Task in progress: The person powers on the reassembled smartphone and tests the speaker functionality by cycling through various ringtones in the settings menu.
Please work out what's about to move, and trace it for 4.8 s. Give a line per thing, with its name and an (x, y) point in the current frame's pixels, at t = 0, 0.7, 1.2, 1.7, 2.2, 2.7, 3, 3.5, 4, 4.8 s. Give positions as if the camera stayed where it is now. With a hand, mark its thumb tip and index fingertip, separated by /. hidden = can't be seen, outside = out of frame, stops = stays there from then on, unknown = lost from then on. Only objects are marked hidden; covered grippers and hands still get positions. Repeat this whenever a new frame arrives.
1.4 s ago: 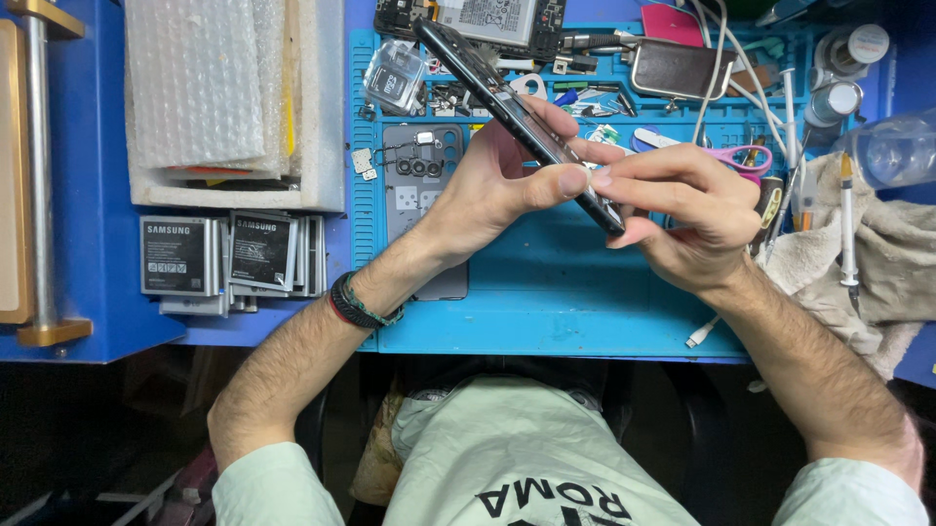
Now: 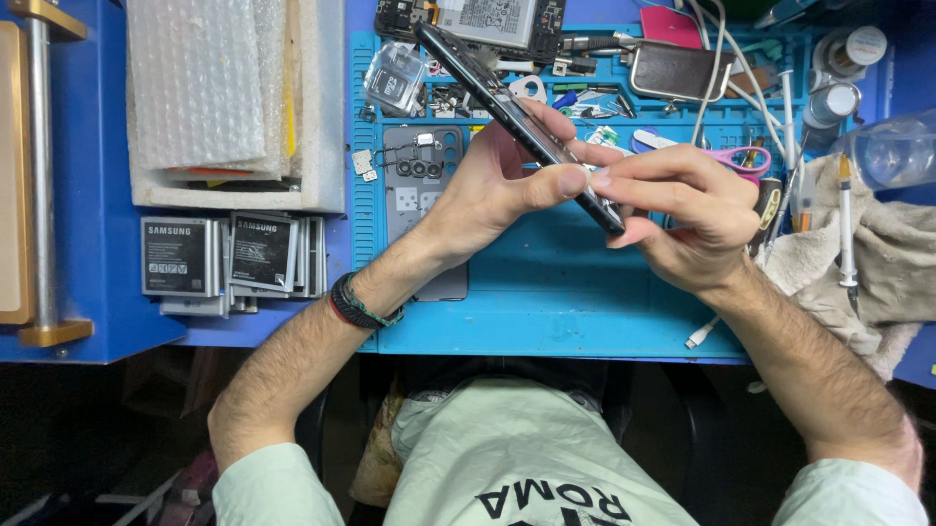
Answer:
black smartphone: (521, 127) (520, 127) (522, 131) (521, 132) (520, 126) (522, 110) (531, 106) (536, 87) (545, 82) (538, 100)
left hand: (578, 184)/(573, 144) (577, 179)/(573, 140) (579, 187)/(575, 144) (579, 189)/(577, 142) (581, 183)/(573, 145) (582, 172)/(562, 147) (584, 170)/(574, 147) (588, 185)/(546, 94) (499, 94)/(538, 78) (535, 127)/(531, 85)
right hand: (621, 242)/(605, 193) (615, 258)/(606, 192) (621, 249)/(606, 195) (621, 249)/(607, 195) (618, 242)/(605, 191) (608, 238)/(601, 190) (594, 243)/(597, 194) (571, 238)/(591, 153) (585, 220)/(610, 117) (567, 245)/(609, 115)

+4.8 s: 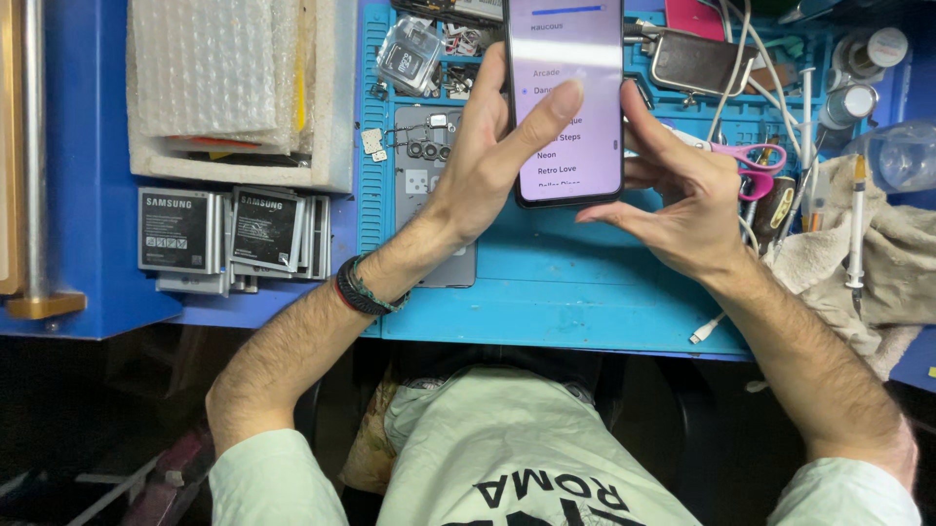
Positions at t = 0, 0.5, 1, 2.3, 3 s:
left hand: (568, 107)/(560, 65) (554, 102)/(554, 65) (570, 118)/(559, 67) (543, 100)/(562, 57) (531, 97)/(549, 40)
right hand: (583, 234)/(636, 101) (589, 205)/(627, 84) (596, 191)/(635, 82) stops

